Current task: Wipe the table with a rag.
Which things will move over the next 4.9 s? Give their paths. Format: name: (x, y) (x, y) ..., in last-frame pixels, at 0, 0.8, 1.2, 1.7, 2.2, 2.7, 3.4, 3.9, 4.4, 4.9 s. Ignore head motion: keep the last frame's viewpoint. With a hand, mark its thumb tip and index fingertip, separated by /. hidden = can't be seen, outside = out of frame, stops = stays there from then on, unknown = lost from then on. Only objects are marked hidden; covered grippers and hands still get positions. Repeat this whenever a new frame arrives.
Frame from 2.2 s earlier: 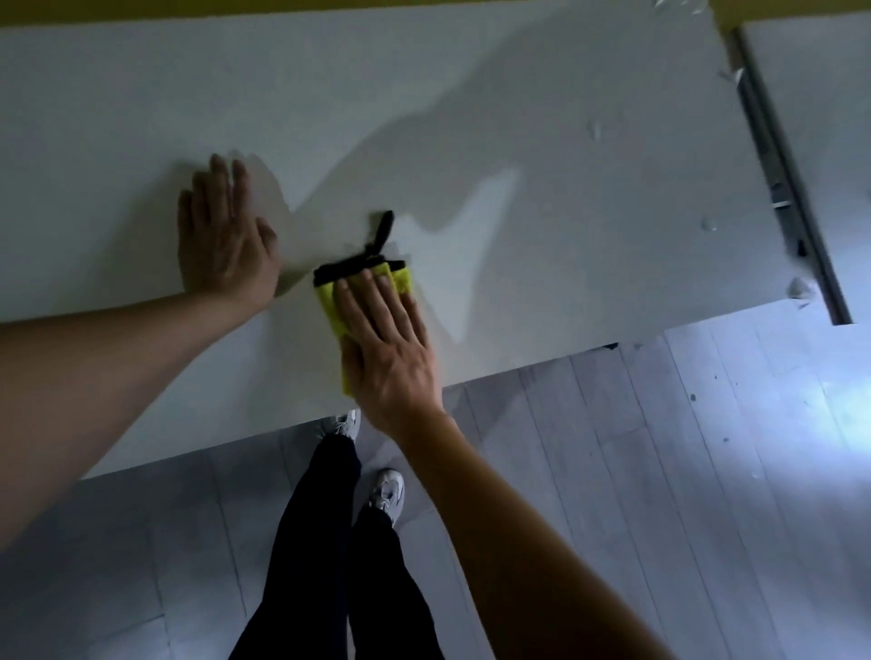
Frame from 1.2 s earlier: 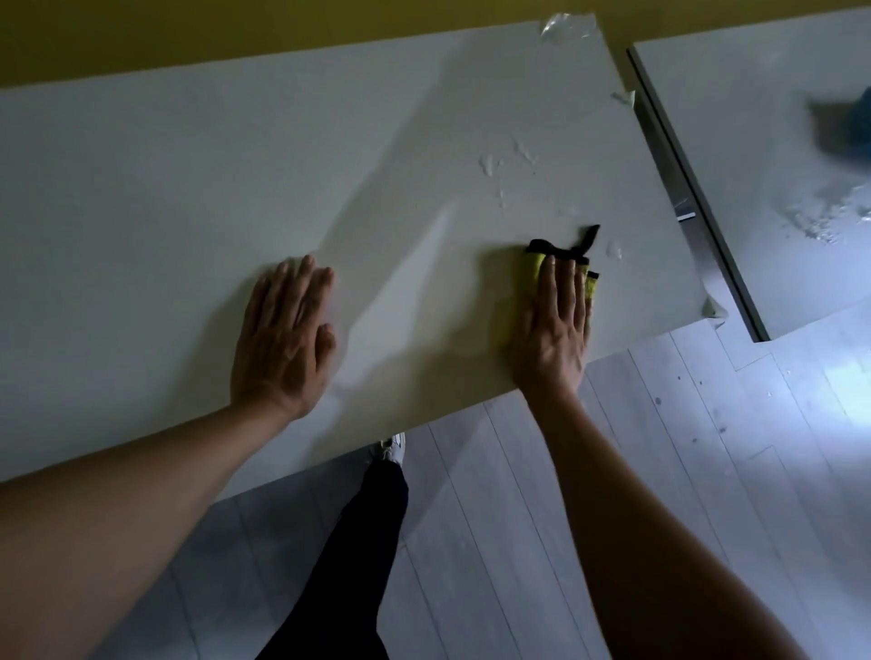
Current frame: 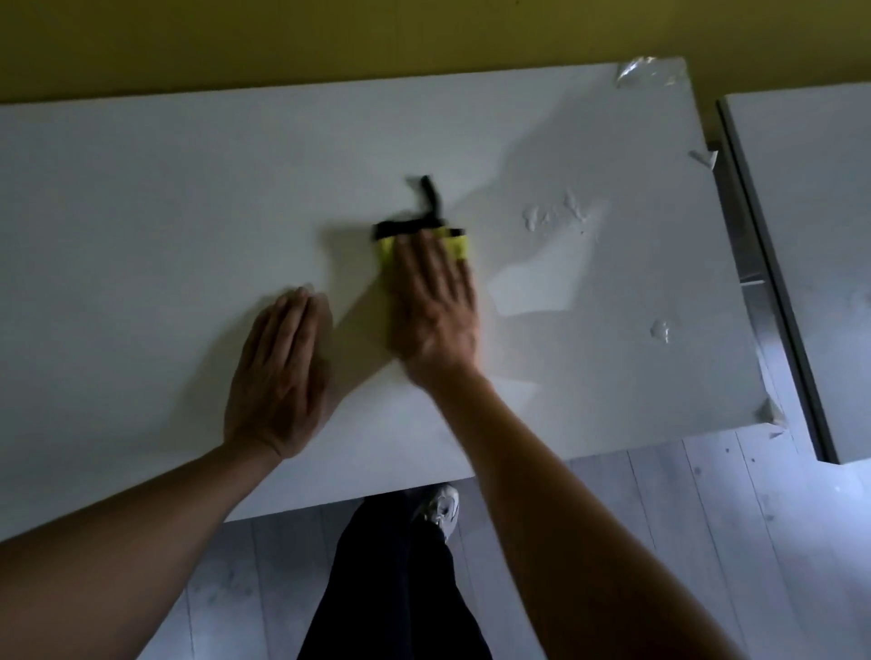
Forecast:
yellow rag with black trim: (422, 265) (521, 197) (349, 203) (532, 147) (510, 91) (328, 114) (412, 176) (517, 249) (509, 338) (738, 345)
left hand: (321, 354)/(309, 298) (323, 353)/(310, 295) (322, 350)/(308, 295) (343, 261)/(321, 204) (339, 258)/(312, 202) (339, 258)/(311, 204) (343, 258)/(313, 205) (339, 263)/(314, 204) (459, 331)/(456, 280) (499, 334)/(498, 279)
right hand: (402, 292)/(410, 241) (491, 215)/(511, 170) (332, 230)/(327, 173) (499, 159)/(529, 115) (483, 109)/(503, 60) (322, 143)/(310, 92) (403, 204)/(397, 157) (493, 266)/(507, 219) (490, 365)/(499, 316) (701, 354)/(739, 315)

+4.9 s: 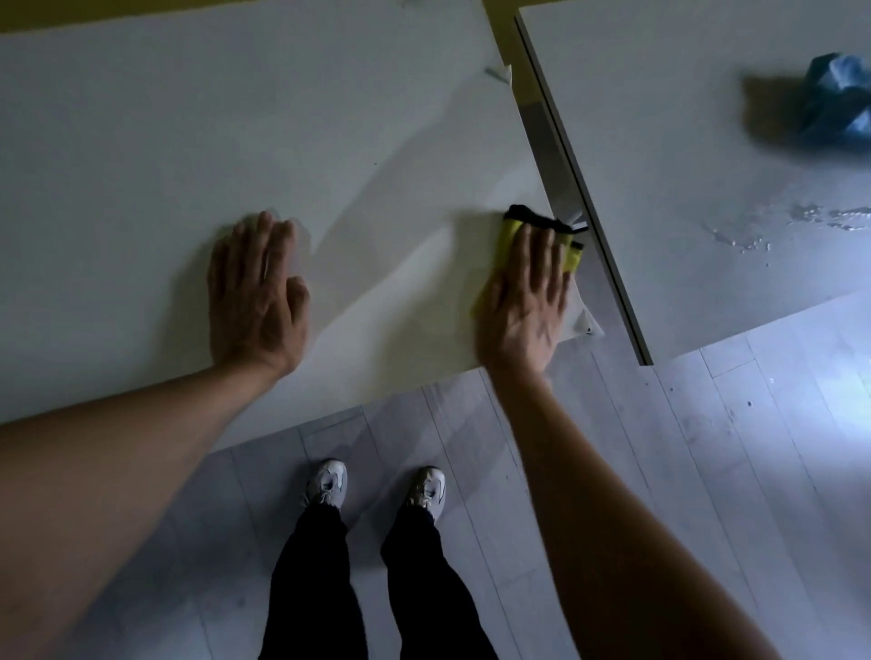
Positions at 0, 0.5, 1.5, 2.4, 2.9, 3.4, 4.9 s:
yellow rag with black trim: (535, 259) (522, 270) (356, 189) (364, 108) (285, 105) (454, 27) outside
left hand: (291, 280)/(279, 222) (294, 275)/(280, 220) (288, 270)/(273, 219) (290, 271)/(279, 220) (292, 268)/(276, 220) (295, 225)/(281, 191) (330, 175)/(310, 127)
right hand: (502, 273)/(533, 228) (503, 290)/(514, 240) (338, 210)/(337, 155) (363, 131)/(345, 86) (279, 147)/(258, 92) (416, 57)/(435, 6) outside

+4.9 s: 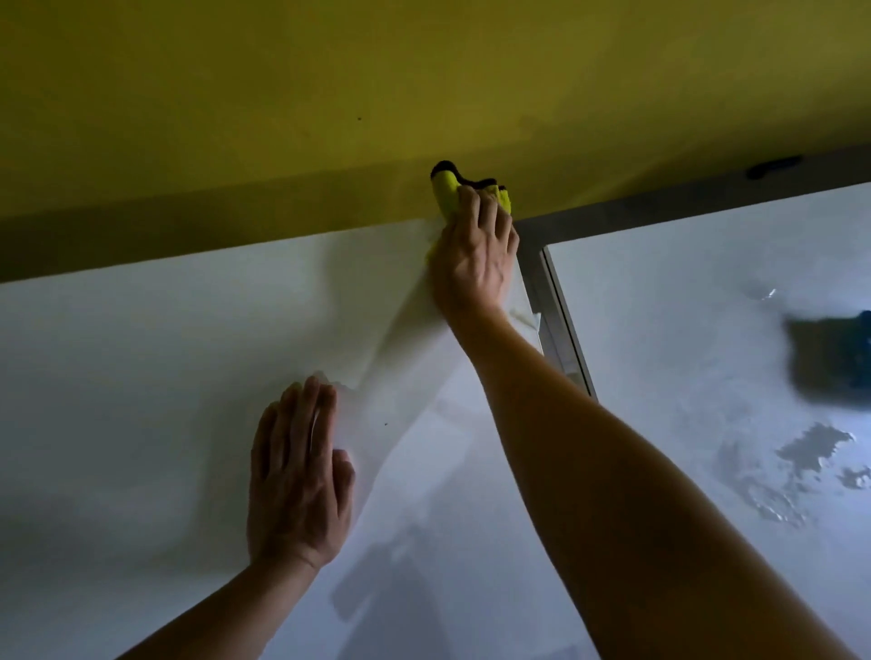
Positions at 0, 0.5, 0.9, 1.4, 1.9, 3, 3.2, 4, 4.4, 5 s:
yellow rag with black trim: (467, 207) (490, 231) (490, 244) (497, 235) (535, 394) (533, 345) (575, 519) (586, 565) (561, 453) (623, 593)
left hand: (336, 448)/(320, 388) (336, 449)/(321, 390) (323, 464)/(308, 407) (399, 492)/(404, 424) (405, 486)/(403, 421) (410, 478)/(411, 414) (404, 479)/(407, 414) (402, 477)/(410, 417) (401, 475)/(407, 414) (309, 631)/(356, 570)
right hand: (458, 231)/(466, 199) (477, 260)/(510, 216) (490, 269)/(509, 231) (497, 245)/(513, 230) (536, 398)/(564, 372) (525, 377)/(544, 346) (565, 547)/(584, 526) (588, 581)/(606, 562) (534, 475)/(580, 453) (625, 625)/(667, 622)

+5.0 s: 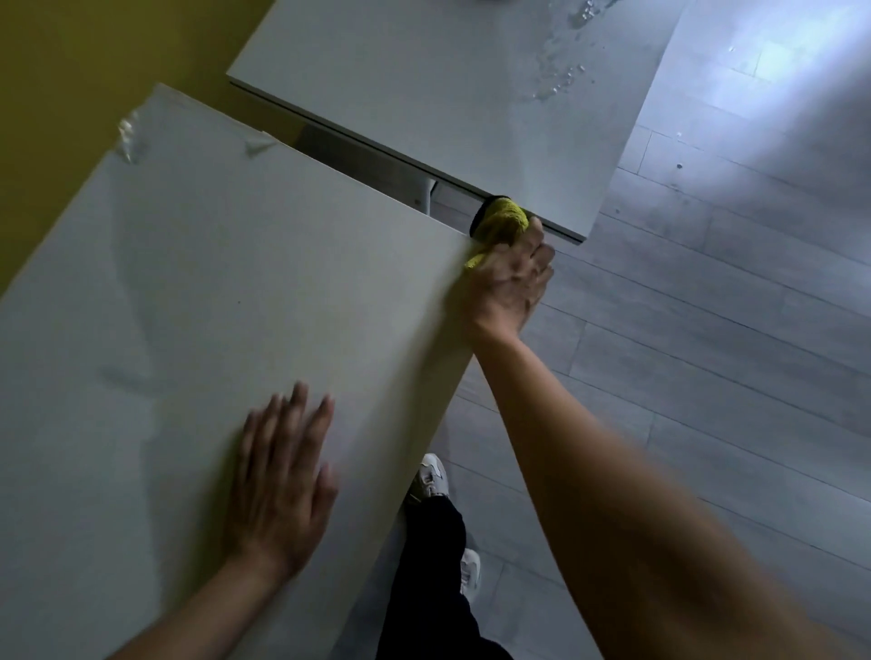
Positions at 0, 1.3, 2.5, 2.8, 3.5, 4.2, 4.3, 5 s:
yellow rag with black trim: (498, 233) (457, 341) (457, 340) (413, 426) (364, 526) (375, 505) (407, 436) (357, 532)
left hand: (325, 459)/(319, 399) (302, 503)/(296, 439) (303, 498)/(297, 432) (302, 497)/(296, 432) (296, 493)/(294, 434) (294, 495)/(295, 434) (293, 494)/(294, 433) outside/(219, 619)
right hand: (511, 246)/(539, 220) (459, 325)/(506, 331) (461, 333)/(494, 332) (414, 421)/(460, 409) (360, 526)/(411, 503) (375, 505)/(421, 483) (411, 439)/(449, 425) (354, 539)/(406, 516)

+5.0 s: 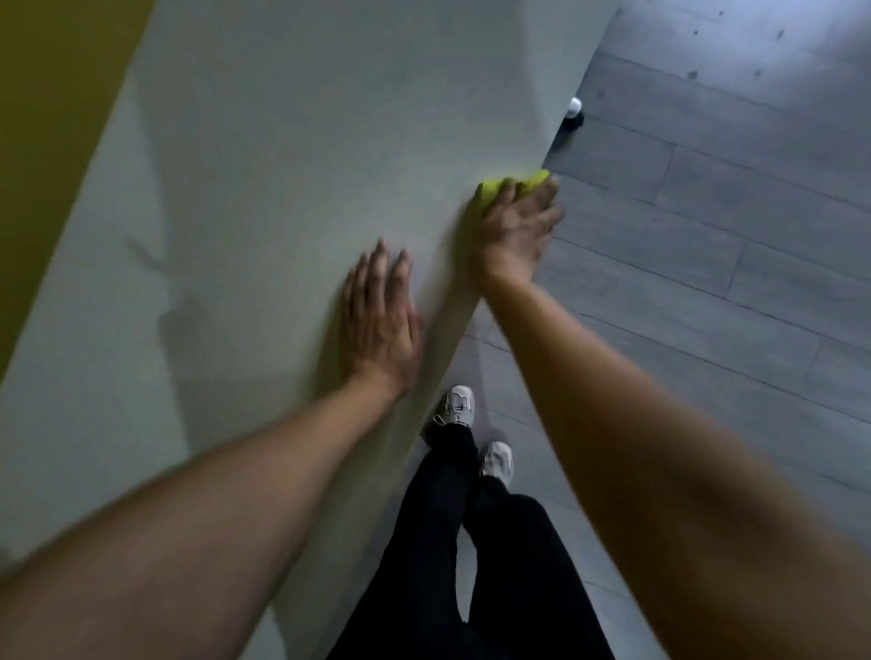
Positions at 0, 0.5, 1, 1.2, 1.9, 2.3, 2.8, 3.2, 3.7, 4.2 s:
yellow rag with black trim: (512, 192) (543, 127) (429, 380) (459, 303) (422, 372) (413, 392) (405, 409) (315, 603) (354, 515) (314, 596)
left hand: (410, 304)/(400, 257) (345, 431)/(329, 380) (345, 430)/(329, 381) (344, 429)/(329, 378) (333, 438)/(329, 389) (245, 587)/(243, 536) (246, 591)/(245, 540) stops
right hand: (515, 183)/(554, 183) (550, 114)/(583, 112) (420, 377)/(467, 358) (458, 299)/(502, 289) (424, 374)/(466, 360) (407, 396)/(452, 378) (404, 417)/(452, 403) (304, 607)/(356, 573) (347, 525)/(395, 501) (306, 608)/(357, 580)

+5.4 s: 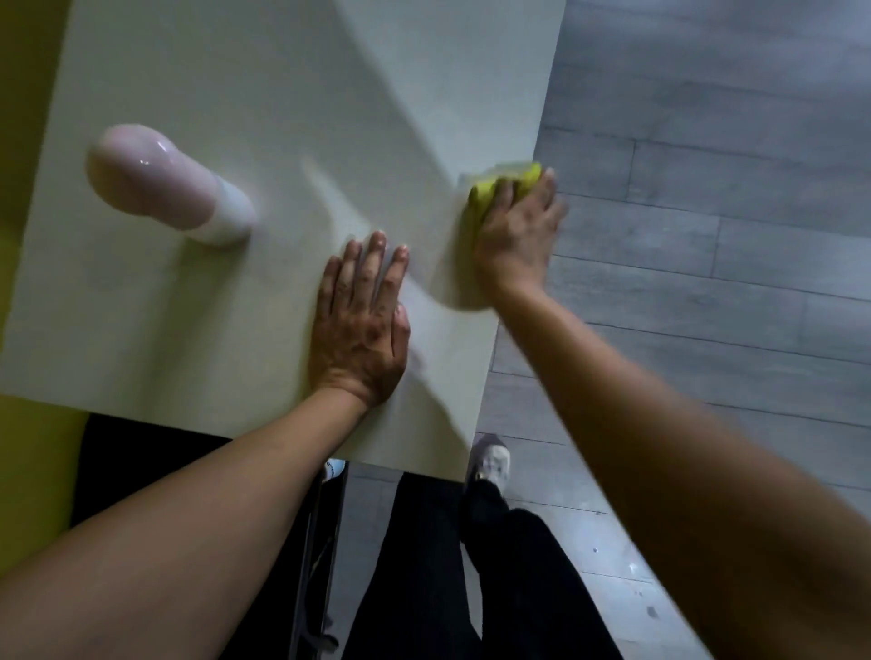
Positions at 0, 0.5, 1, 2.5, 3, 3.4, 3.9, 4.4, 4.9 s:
yellow rag with black trim: (505, 189) (460, 421) (485, 295) (358, 241) (311, 339) (304, 440) (397, 453) (424, 457) (395, 452)
left hand: (396, 302)/(394, 244) (395, 305)/(394, 245) (398, 306)/(394, 246) (399, 386)/(348, 355) (442, 396)/(384, 400) (449, 376)/(395, 400) (467, 355)/(404, 401) (460, 351)/(408, 402) (459, 359)/(406, 406)
right hand: (510, 181)/(548, 173) (455, 417)/(496, 383) (490, 292)/(528, 274) (386, 300)/(347, 256) (359, 357)/(293, 364) (330, 442)/(292, 473) (407, 470)/(404, 493) (437, 480)/(436, 495) (398, 476)/(394, 493)

